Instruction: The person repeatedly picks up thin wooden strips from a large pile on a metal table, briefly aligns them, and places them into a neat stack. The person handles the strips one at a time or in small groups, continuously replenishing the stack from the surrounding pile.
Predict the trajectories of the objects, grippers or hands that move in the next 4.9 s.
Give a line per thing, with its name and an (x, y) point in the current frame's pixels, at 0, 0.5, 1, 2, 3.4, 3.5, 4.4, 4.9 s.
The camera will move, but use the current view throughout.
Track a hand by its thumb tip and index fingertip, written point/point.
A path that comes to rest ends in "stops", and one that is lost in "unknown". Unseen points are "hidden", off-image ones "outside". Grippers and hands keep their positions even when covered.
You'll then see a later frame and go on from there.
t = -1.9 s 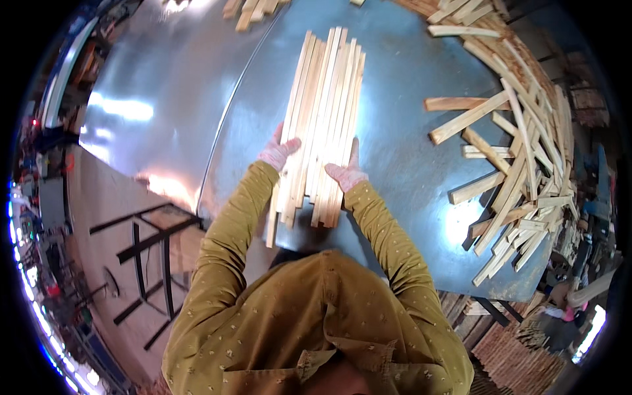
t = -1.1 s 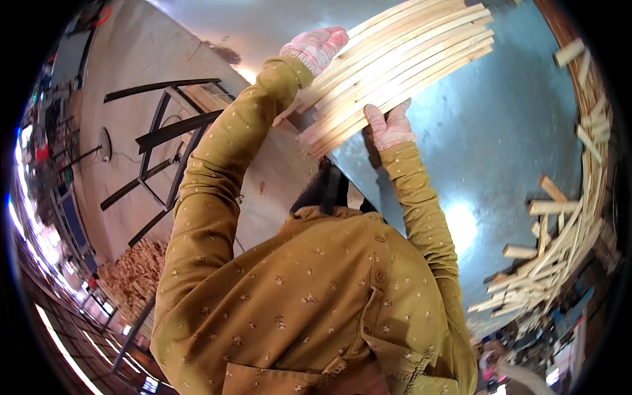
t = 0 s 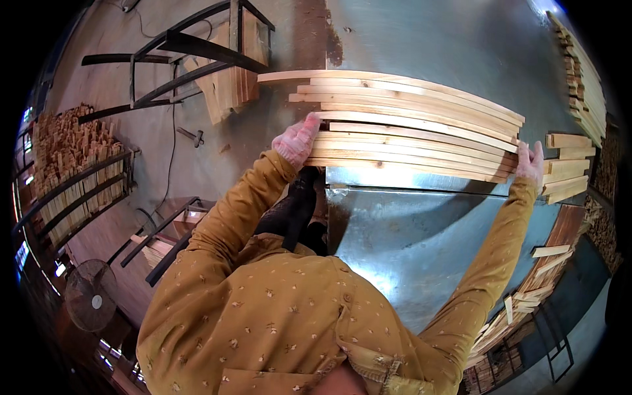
large bundle of pale wooden strips: (405, 123) (439, 118) stops
knotty pale wooden strip: hidden (410, 154) (451, 233) (426, 229) stops
pale wooden strip: hidden hidden hidden hidden (480, 150) (493, 153) (439, 192) (422, 219)
small bunch of pale wooden strips: hidden hidden hidden hidden hidden hidden (448, 347) (440, 357)
left hand: (312, 136)/(316, 116) (328, 98)/(363, 70) (430, 77)/(416, 49) (410, 222)/(423, 190) (405, 141)/(420, 120) (404, 140)/(420, 120) (371, 206)/(392, 176) (385, 344)/(400, 335)
right hand: (523, 145)/(537, 147) (471, 263)/(490, 256) (373, 215)/(393, 212) (441, 246)/(450, 240) (525, 210)/(534, 224) (515, 223)/(527, 244) (431, 278)/(436, 281) (380, 355)/(376, 363)

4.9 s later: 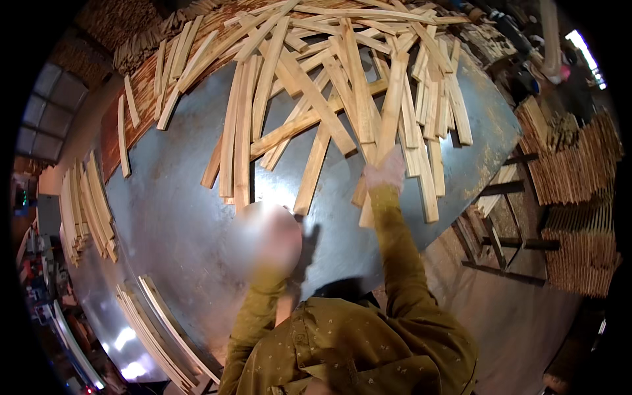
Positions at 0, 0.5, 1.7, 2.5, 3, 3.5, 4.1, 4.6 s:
small bunch of pale wooden strips: (240, 138) (257, 123) (217, 241) (209, 251) (208, 249) (175, 312) (165, 326) (156, 323)
curved tan wooden strip: hidden hidden (241, 175) (241, 175) (235, 196) (214, 243) (180, 281) (173, 257)
left hand: (300, 233)/(285, 213) (278, 196)/(270, 196) (247, 280)/(250, 267) (252, 310)/(220, 303) (250, 306)/(219, 304) (201, 359)/(208, 328) (179, 369)/(176, 358) (190, 360)/(171, 363)
right hand: (371, 166)/(400, 147) (348, 108)/(372, 87) (240, 238)/(246, 207) (228, 286)/(240, 262) (259, 225)/(262, 201) (237, 264)/(229, 250) (160, 341)/(160, 320) (201, 277)/(201, 250)

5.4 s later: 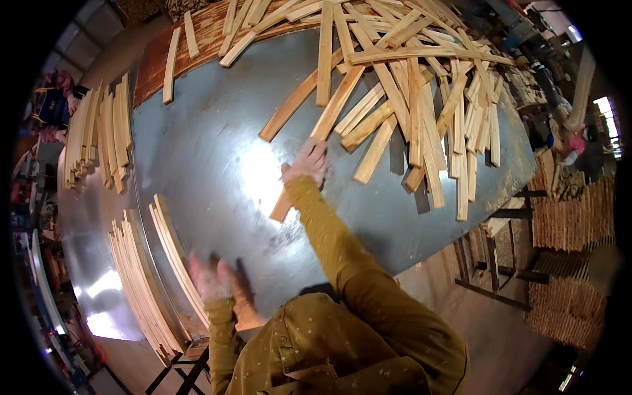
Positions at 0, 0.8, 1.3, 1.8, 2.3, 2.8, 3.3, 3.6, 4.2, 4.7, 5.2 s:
curved tan wooden strip: (321, 133) (271, 161) (268, 152) (247, 158) (247, 158) (245, 163) (240, 198) (213, 212) (157, 286) hidden hidden
tan wooden strip: hidden (306, 73) (284, 143) (284, 143) (284, 143) (255, 169) (251, 190) (223, 206) (164, 281) hidden hidden
curved pale wooden strip: hidden (313, 54) (318, 50) (214, 188) (193, 246) (194, 277) stops
reddish-brown wooden strip: (299, 96) (299, 96) (299, 96) (299, 96) (299, 96) (299, 96) (299, 96) (289, 110) (248, 176) (236, 212) (249, 216)
left hand: (223, 262)/(196, 252) (302, 240)/(299, 237) (311, 203)/(301, 199) (224, 222)/(187, 210) (226, 293)/(216, 297) (220, 280)/(186, 285) (268, 229)/(282, 221) (263, 256)/(250, 264) (185, 324)/(170, 324) (258, 241)/(258, 226) (263, 236)/(262, 233)
right hand: (285, 165)/(313, 139) (322, 101)/(326, 91) (300, 94)/(321, 74) (321, 153)/(290, 139) (274, 145)/(283, 108) (250, 180)/(261, 143) (264, 157)/(253, 145) (289, 114)/(274, 112) (262, 170)/(229, 158) (228, 142)/(237, 114) (357, 161)/(368, 143)

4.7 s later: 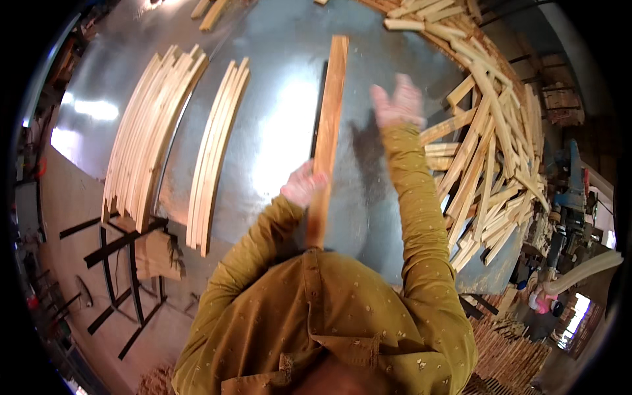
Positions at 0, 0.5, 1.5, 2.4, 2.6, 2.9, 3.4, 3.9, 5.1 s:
reddish-brown wooden strip: (327, 138) (319, 148) (327, 151) (345, 139) (332, 149) (260, 100) (165, 131) hidden hidden
light tan wooden strip: hidden (449, 140) (345, 149) (352, 141) (341, 147) (270, 100) (175, 132) hidden hidden
brown-edged wooden strip: hidden hidden (432, 182) (432, 182) (432, 182) (432, 182) (432, 182) (432, 182) (233, 159)
left hand: (319, 175)/(320, 162) (312, 173)/(308, 170) (325, 173)/(320, 166) (349, 172)/(337, 162) (345, 165)/(337, 159) (254, 151)/(230, 127) (178, 156)/(155, 140) (152, 147)/(142, 131) (226, 198)/(191, 177)
right hand: (377, 88)/(400, 79) (420, 185)/(434, 181) (341, 187)/(341, 179) (336, 203)/(339, 182) (345, 204)/(325, 187) (315, 200)/(314, 183) (305, 217)/(302, 198) (370, 204)/(374, 187) (231, 156)/(247, 140)

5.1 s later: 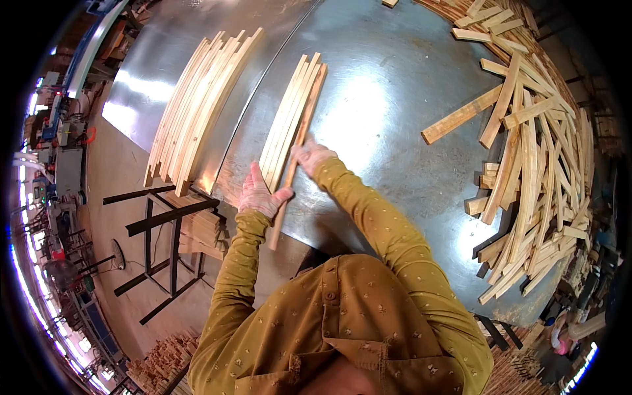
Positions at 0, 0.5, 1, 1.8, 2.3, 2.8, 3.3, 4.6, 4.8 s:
mottled tan wooden strip: (464, 113) (478, 110) (418, 149) (438, 148) (425, 160) (424, 184) (281, 20) hidden hidden
knotty light wooden strip: (502, 101) (502, 101) (499, 90) (431, 152) (445, 156) (438, 159) (429, 134) (401, 111) (397, 118)
wooden strip with reddish bark: hidden hidden hidden (505, 150) (505, 150) (505, 150) (505, 150) (490, 204) (500, 154)
left hand: (287, 190)/(251, 166) (361, 163)/(338, 129) (401, 173)/(398, 170) (426, 156)/(434, 158) (420, 169)/(417, 166) (410, 232)/(412, 219) (278, 70)/(266, 62) (386, 136)/(395, 140) (385, 153)/(387, 153)
right hand: (296, 150)/(313, 135) (435, 118)/(464, 120) (479, 125)/(495, 127) (473, 191)/(481, 176) (436, 210)/(428, 195) (431, 215)/(428, 199) (409, 198)/(413, 186) (485, 224)/(505, 234) (477, 226)/(499, 228)

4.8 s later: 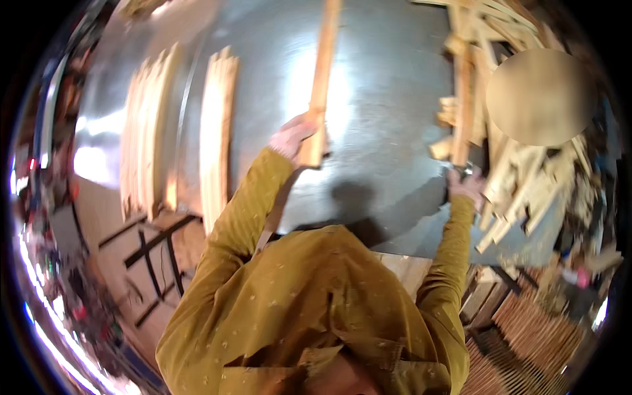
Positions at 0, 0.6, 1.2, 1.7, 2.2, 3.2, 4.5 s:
knotty light wooden strip: (321, 79) (332, 110) (326, 105) (316, 90) (381, 102) (360, 105) (271, 92)
wooden strip with reddish bark: (462, 89) (436, 92) (403, 85) outside outside hidden hidden
pair of pale wooden strips: hidden hidden hidden hidden (466, 109) (380, 120) (306, 96)
left hand: (314, 120)/(323, 118) (326, 175)/(329, 163) (319, 170)/(328, 158) (320, 168)/(327, 148) (379, 169)/(383, 159) (352, 145)/(341, 139) (287, 170)/(295, 147)
right hand: (454, 171)/(480, 169) (426, 142)/(424, 136) (384, 178)/(409, 160) (453, 54)/(481, 54) (453, 119)/(459, 127) (362, 162)/(373, 138) (313, 110)/(333, 98)

